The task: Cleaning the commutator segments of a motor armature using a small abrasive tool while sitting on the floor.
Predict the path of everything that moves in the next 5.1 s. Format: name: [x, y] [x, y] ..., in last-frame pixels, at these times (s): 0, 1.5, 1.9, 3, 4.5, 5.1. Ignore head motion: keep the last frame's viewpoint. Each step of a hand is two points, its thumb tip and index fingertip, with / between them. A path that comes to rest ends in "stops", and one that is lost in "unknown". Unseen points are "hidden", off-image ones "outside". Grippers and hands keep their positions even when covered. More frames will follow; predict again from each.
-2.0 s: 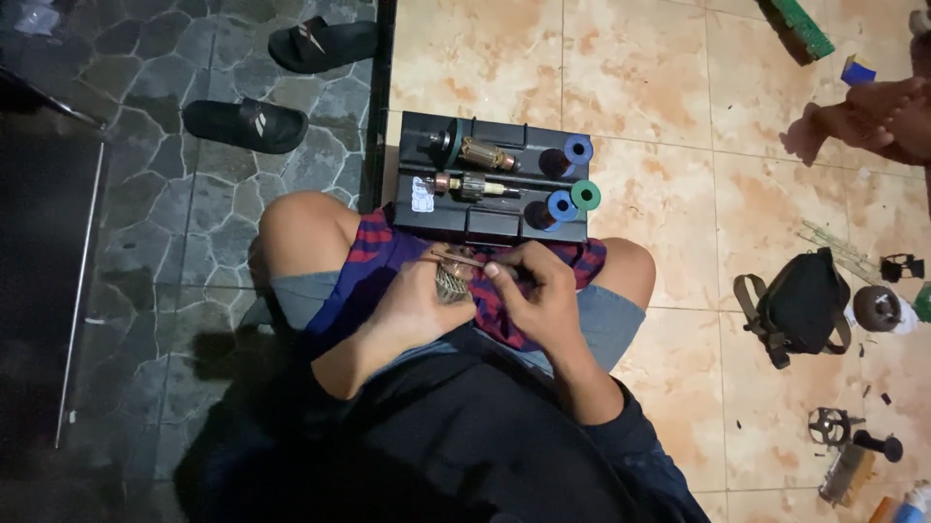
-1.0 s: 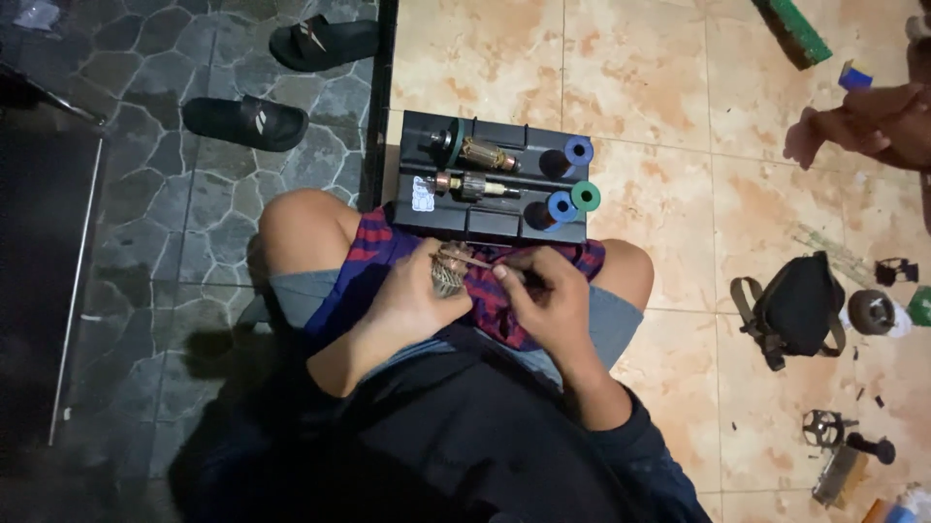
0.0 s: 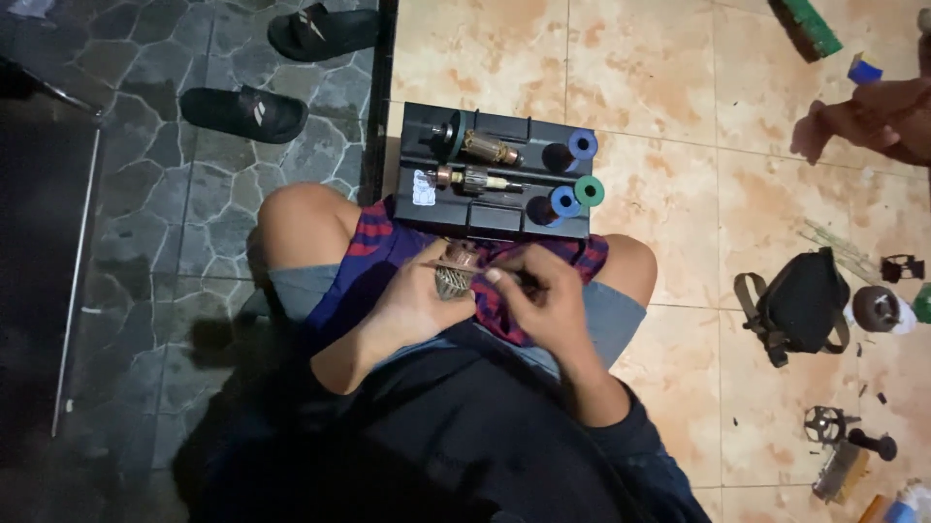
motor armature with copper commutator: [454, 275] [466, 226] [493, 243] [479, 227] [499, 229] [497, 226]
thin metal file: [460, 267] [534, 224] [552, 223] [512, 240] [509, 224] [522, 232]
left hand: [473, 301]/[467, 271] [469, 247]/[462, 217] [514, 271]/[501, 228] [483, 243]/[477, 215] [492, 236]/[485, 212] [490, 239]/[484, 212]
right hand: [489, 275]/[495, 272] [536, 248]/[535, 250] [552, 252]/[543, 250] [522, 266]/[515, 244] [511, 252]/[510, 237] [516, 266]/[515, 247]

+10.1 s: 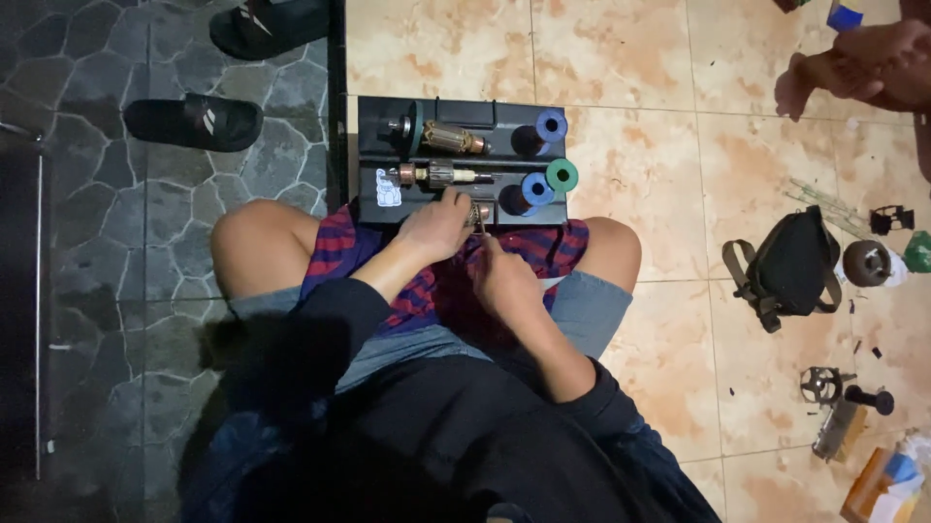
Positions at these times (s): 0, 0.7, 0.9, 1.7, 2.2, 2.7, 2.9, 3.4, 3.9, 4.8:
right hand: [479, 267]/[485, 244] [490, 266]/[495, 244] [494, 243]/[491, 234] [494, 264]/[494, 249] [495, 240]/[492, 231] [498, 256]/[495, 237] [491, 264]/[490, 242] [500, 264]/[494, 233] [493, 249]/[488, 224] [482, 256]/[483, 231]

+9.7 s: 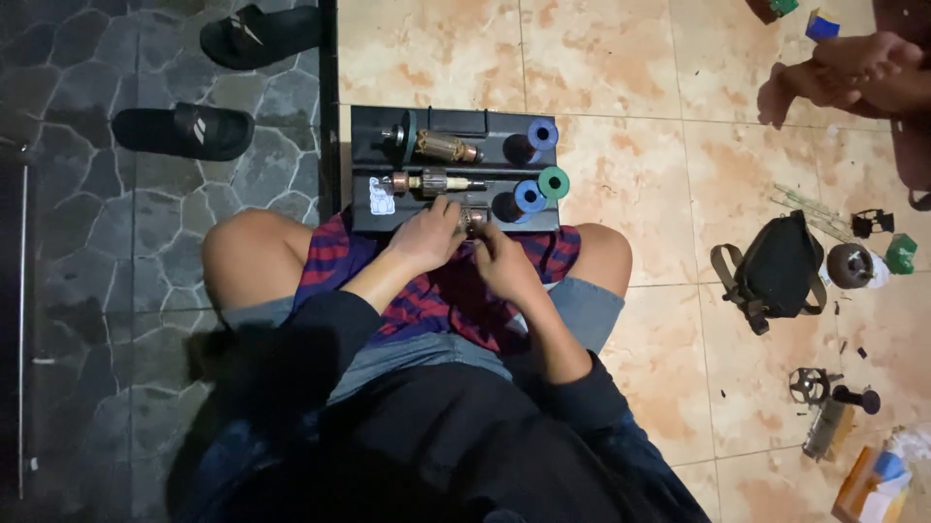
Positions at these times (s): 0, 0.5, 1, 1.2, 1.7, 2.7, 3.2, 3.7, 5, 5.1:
motor armature with copper commutator: [467, 219] [467, 219] [466, 218] [466, 219] [466, 219] [467, 218] [469, 219] [469, 218] [467, 300] [466, 312]
thin metal file: [473, 221] [475, 233] [474, 231] [475, 235] [473, 227] [475, 234] [472, 216] [477, 219] [541, 234] [544, 234]
left hand: [460, 233]/[450, 216] [460, 232]/[451, 211] [459, 230]/[450, 210] [460, 232]/[449, 211] [460, 235]/[450, 211] [460, 232]/[452, 210] [461, 232]/[454, 213] [462, 231]/[452, 218] [489, 332]/[465, 271] [489, 344]/[467, 276]
right hand: [477, 245]/[471, 231] [479, 251]/[473, 241] [485, 251]/[476, 237] [483, 251]/[473, 240] [482, 251]/[471, 239] [482, 259]/[476, 245] [475, 256]/[475, 228] [475, 263]/[482, 227] [553, 269]/[544, 243] [553, 275]/[543, 249]

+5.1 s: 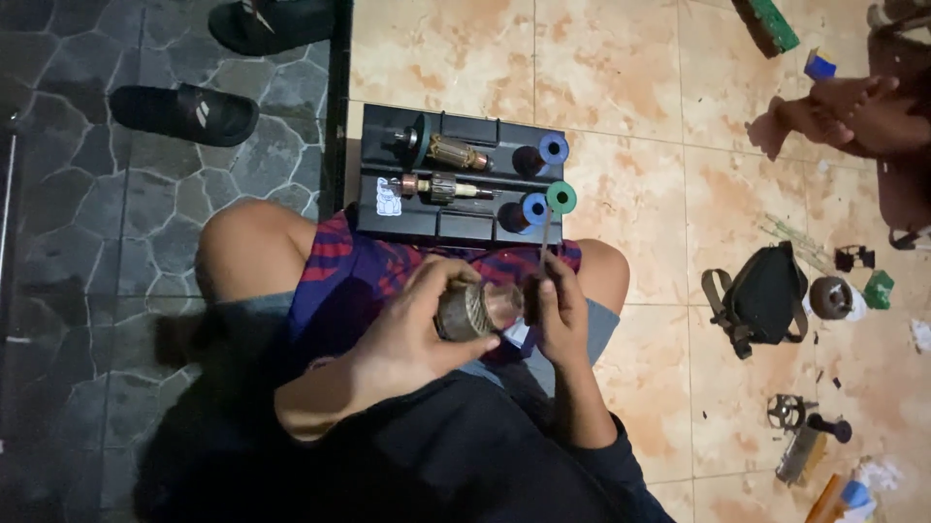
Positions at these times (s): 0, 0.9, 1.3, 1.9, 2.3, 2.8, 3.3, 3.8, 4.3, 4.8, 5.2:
motor armature with copper commutator: [473, 311] [460, 319] [450, 312] [447, 306] [454, 304] [446, 306] [444, 311] [447, 297] [450, 299] [451, 293] [438, 286]
thin metal file: [545, 243] [463, 320] [464, 303] [453, 294] [450, 295] [472, 300] [477, 291] [456, 287] [460, 283] [443, 289] [453, 286]
left hand: [493, 344]/[476, 275] [490, 343]/[476, 322] [472, 340]/[466, 323] [468, 329]/[462, 314] [460, 335]/[473, 309] [467, 343]/[458, 329] [456, 341]/[453, 341] [465, 325]/[468, 304] [471, 320]/[466, 296] [462, 316]/[458, 294] [462, 314]/[448, 281]
right hand: [552, 282]/[544, 257] [490, 314]/[490, 312] [494, 304]/[506, 305] [490, 301]/[499, 306] [486, 300]/[495, 308] [495, 300]/[505, 310] [502, 295]/[507, 304] [489, 294]/[500, 304] [491, 289]/[497, 302] [478, 295]/[490, 309] [484, 294]/[497, 309]

